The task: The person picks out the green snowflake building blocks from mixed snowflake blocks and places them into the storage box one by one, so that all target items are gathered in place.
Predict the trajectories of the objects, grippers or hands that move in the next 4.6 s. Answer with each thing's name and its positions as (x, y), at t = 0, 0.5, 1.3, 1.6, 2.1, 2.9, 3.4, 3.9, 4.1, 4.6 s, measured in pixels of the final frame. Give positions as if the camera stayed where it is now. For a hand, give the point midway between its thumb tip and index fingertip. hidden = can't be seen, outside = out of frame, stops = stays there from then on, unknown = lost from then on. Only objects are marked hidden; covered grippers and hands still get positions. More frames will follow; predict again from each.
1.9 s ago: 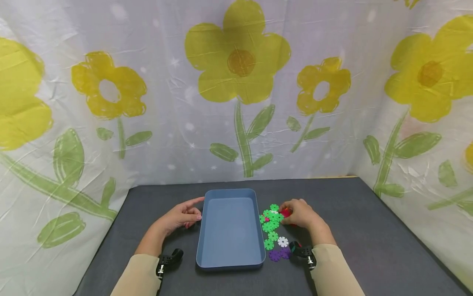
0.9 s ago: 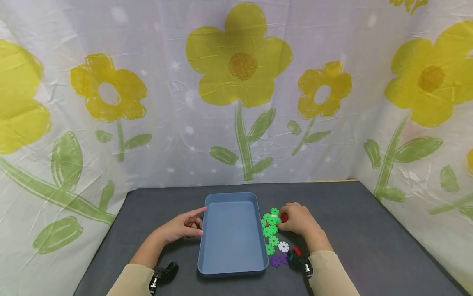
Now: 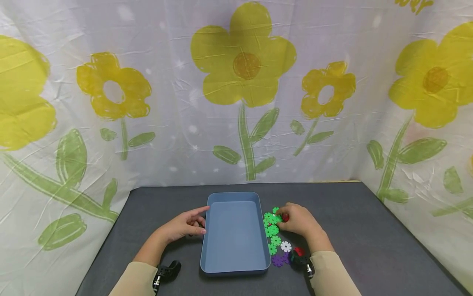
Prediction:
green snowflake block: (278, 219) (278, 218) (279, 208) (272, 204) (253, 214) (218, 251) (215, 263) (218, 267) (216, 267) (212, 267)
right hand: (271, 218) (272, 218) (273, 207) (266, 205) (249, 215) (215, 250) (210, 261) (215, 264) (214, 264) (213, 259)

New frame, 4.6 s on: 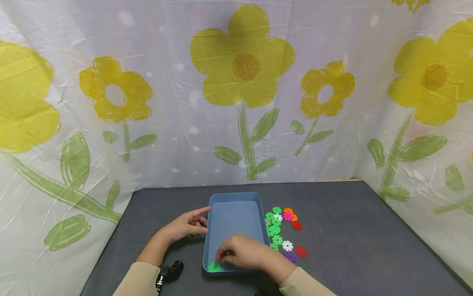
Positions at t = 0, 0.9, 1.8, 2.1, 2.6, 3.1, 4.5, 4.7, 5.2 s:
green snowflake block: (276, 210) (276, 210) (276, 210) (277, 210) (276, 213) (275, 215) (277, 205) (276, 201) (263, 200)
right hand: (215, 258) (248, 209) (269, 205) (271, 207) (270, 211) (270, 215) (271, 206) (270, 202) (258, 200)

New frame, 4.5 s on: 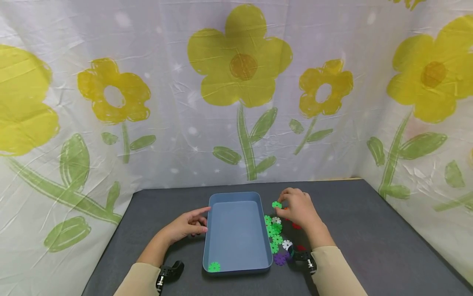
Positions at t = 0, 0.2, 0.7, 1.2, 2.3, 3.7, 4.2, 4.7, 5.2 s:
green snowflake block: (276, 205) (276, 200) (263, 199) (234, 215) (218, 252) (214, 256) stops
right hand: (270, 206) (269, 201) (257, 200) (230, 216) (213, 250) (236, 213) (255, 201) (261, 207) (260, 217)

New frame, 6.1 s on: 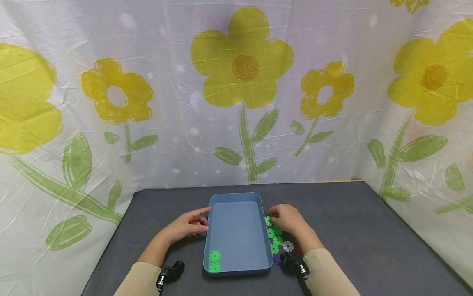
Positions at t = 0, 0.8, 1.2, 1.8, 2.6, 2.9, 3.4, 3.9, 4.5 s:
green snowflake block: (269, 221) (271, 221) (271, 218) (270, 207) (242, 205) (231, 214) (219, 233) (218, 242) (215, 242)
right hand: (262, 217) (263, 218) (264, 220) (263, 208) (236, 206) (225, 216) (213, 233) (215, 241) (214, 243)

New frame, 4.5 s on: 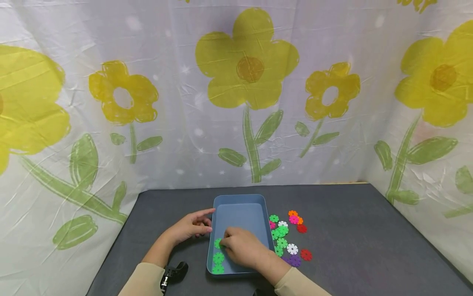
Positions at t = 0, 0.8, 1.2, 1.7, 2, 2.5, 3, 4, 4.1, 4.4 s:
green snowflake block: (273, 219) (273, 219) (273, 219) (273, 219) (273, 219) (273, 219) (274, 218) (273, 204) (271, 204) (269, 200)
right hand: (217, 244) (225, 224) (242, 207) (261, 197) (266, 199) (269, 211) (268, 217) (267, 204) (266, 203) (264, 201)

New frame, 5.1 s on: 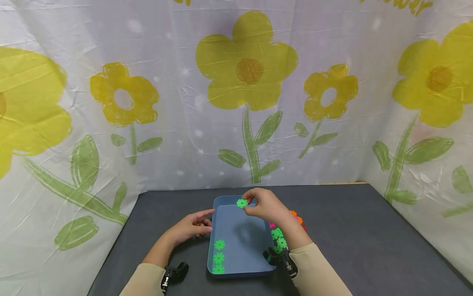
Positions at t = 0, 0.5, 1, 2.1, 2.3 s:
green snowflake block: (242, 203) (226, 211) (220, 226) (220, 234) (220, 234)
right hand: (237, 204) (221, 211) (215, 225) (219, 216) (226, 213)

